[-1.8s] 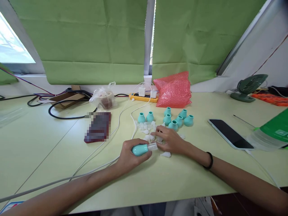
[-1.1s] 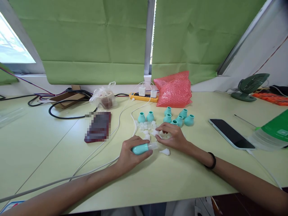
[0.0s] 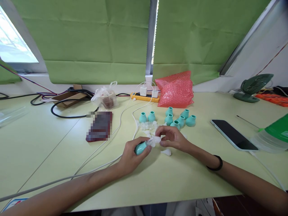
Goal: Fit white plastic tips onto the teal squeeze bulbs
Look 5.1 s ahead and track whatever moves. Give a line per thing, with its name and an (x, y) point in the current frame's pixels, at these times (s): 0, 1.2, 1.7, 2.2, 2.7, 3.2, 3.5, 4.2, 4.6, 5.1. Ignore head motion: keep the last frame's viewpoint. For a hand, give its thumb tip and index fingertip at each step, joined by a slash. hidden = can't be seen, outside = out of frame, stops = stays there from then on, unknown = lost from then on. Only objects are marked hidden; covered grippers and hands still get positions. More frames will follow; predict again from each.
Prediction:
teal squeeze bulb with clear neck: (141, 148) (141, 149) (143, 154) (143, 157) (143, 157) (144, 152) (144, 150) (163, 106) (159, 109) (159, 109)
white plastic tip: (156, 140) (158, 142) (159, 147) (158, 149) (158, 149) (159, 140) (158, 138) (170, 95) (161, 101) (161, 100)
left hand: (150, 147)/(151, 143) (152, 148)/(152, 146) (153, 153)/(154, 148) (153, 155)/(153, 149) (153, 156)/(153, 148) (153, 152)/(152, 144) (152, 150)/(152, 147) (146, 143)/(151, 145) (146, 144)/(150, 147) (143, 144)/(149, 144)
right hand: (160, 144)/(158, 137) (159, 148)/(159, 142) (164, 152)/(161, 146) (162, 154)/(162, 150) (162, 155)/(162, 151) (161, 138)/(159, 138) (160, 133)/(159, 138) (172, 89)/(172, 95) (162, 97)/(164, 99) (163, 96)/(164, 97)

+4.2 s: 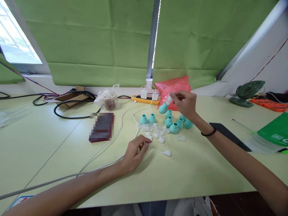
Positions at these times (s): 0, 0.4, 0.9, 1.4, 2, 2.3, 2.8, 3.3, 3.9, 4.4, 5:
white plastic tip: (170, 98) (161, 104) stops
teal squeeze bulb: (174, 128) (174, 128) (174, 128) (174, 128) (183, 134) (188, 138) stops
teal squeeze bulb: (144, 120) (144, 120) (144, 120) (144, 120) (143, 118) (141, 112) stops
white plastic tip: (167, 153) (167, 153) (167, 153) (167, 153) (167, 153) (167, 153) (167, 153) (167, 153) (163, 145) (158, 142) hidden
left hand: (147, 143)/(152, 145) (147, 144)/(152, 147) (145, 144)/(150, 144) (149, 153)/(157, 144) (151, 155)/(155, 140) (148, 151)/(153, 141) (146, 146)/(150, 141) (143, 147)/(153, 143) (155, 161)/(164, 152) (153, 159)/(160, 149) (154, 163)/(163, 157)
right hand: (172, 93)/(172, 98) (162, 100)/(164, 102) (163, 99)/(164, 100) (159, 141)/(156, 138) (153, 145)/(147, 132) (154, 138)/(149, 133) (156, 139)/(152, 135) (160, 132)/(155, 129) (161, 138)/(160, 139) (180, 140)/(180, 142) (181, 152)/(180, 155)

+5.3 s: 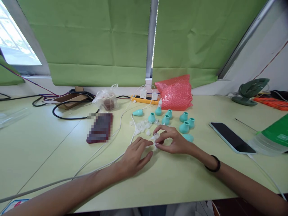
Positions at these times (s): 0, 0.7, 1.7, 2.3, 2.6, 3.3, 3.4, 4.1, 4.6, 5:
clear plastic connector tube: (153, 145) (152, 147) (149, 148) (149, 144) (149, 145) (148, 145) (148, 145) (149, 146) stops
left hand: (151, 154)/(154, 147) (151, 154)/(154, 142) (152, 154)/(151, 146) (150, 149)/(149, 143) (150, 148)/(149, 143) (150, 148)/(149, 143) (150, 147)/(149, 144) (150, 148)/(149, 147) (150, 149)/(149, 146) (150, 151)/(151, 145)
right hand: (157, 145)/(156, 146) (154, 146)/(153, 149) (155, 152)/(153, 147) (156, 147)/(155, 143) (156, 148)/(153, 144) (155, 147)/(152, 144) (155, 147)/(152, 144) (154, 150)/(151, 144) (154, 152)/(151, 143) (156, 151)/(150, 146)

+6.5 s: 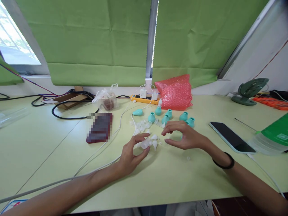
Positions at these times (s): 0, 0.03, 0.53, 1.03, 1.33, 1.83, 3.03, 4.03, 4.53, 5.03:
teal squeeze bulb: (188, 139) (188, 139) (188, 139) (188, 139) (188, 139) (172, 133) (162, 149) (167, 137) (166, 136) (165, 142)
clear plastic connector tube: (145, 144) (145, 144) (146, 142) (148, 144) (150, 144) (149, 144) (150, 151) (155, 137) (154, 136) (152, 139)
white plastic tip: hidden hidden hidden hidden hidden hidden hidden (148, 144) (148, 145) (143, 136)
left hand: (148, 148)/(146, 142) (147, 148)/(146, 142) (147, 146)/(148, 139) (149, 148)/(149, 143) (150, 149)/(150, 142) (150, 149)/(150, 143) (153, 155)/(152, 153) (148, 148)/(151, 139) (146, 148)/(151, 143) (143, 139)/(140, 139)
right hand: (167, 141)/(163, 138) (169, 140)/(166, 138) (190, 153)/(186, 154) (169, 137)/(166, 139) (178, 144)/(175, 134) (176, 139)/(169, 133) (159, 150)/(156, 148) (158, 142)/(158, 136) (156, 142)/(158, 135) (156, 143)/(155, 138)

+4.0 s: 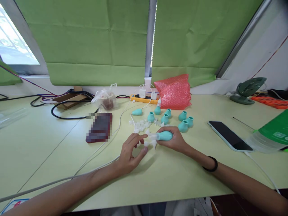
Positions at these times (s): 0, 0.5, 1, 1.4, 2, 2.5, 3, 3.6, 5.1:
teal squeeze bulb: (165, 136) (164, 135) (163, 141) (163, 143) (165, 144) (164, 146) (165, 148) (168, 145) (164, 156)
clear plastic connector tube: (154, 137) (153, 136) (151, 139) (151, 141) (154, 141) (154, 143) (155, 146) (157, 147) (151, 149)
white plastic tip: (147, 143) (147, 144) (142, 136) (139, 143) (147, 141) (147, 142) (150, 147) (153, 149) (145, 146)
left hand: (147, 147)/(150, 138) (145, 147)/(150, 142) (142, 139)/(139, 139) (145, 143)/(143, 141) (146, 145)/(149, 139) (147, 146)/(148, 140) (148, 151)/(149, 148) (150, 154)/(152, 151) (141, 142)/(150, 147)
right hand: (157, 141)/(157, 135) (155, 142)/(157, 135) (155, 143)/(154, 138) (156, 145)/(154, 139) (157, 146)/(154, 139) (157, 146)/(154, 140) (158, 148)/(155, 142) (159, 153)/(154, 146) (152, 144)/(152, 153)

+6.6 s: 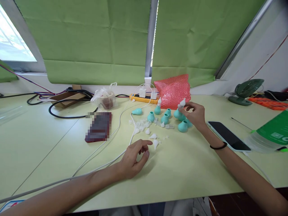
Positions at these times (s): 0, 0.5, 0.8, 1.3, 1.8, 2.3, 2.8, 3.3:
left hand: (147, 152)/(152, 146) (147, 153)/(153, 147) (146, 149)/(152, 147) (145, 147)/(151, 145) (146, 148)/(152, 146) (150, 149)/(154, 142) stops
right hand: (180, 108)/(181, 106) (178, 112)/(180, 109) (180, 110)/(184, 103) (166, 132)/(159, 129) (161, 139)/(157, 139) (156, 148)/(156, 149) (158, 135)/(158, 134) (171, 128)/(169, 127)

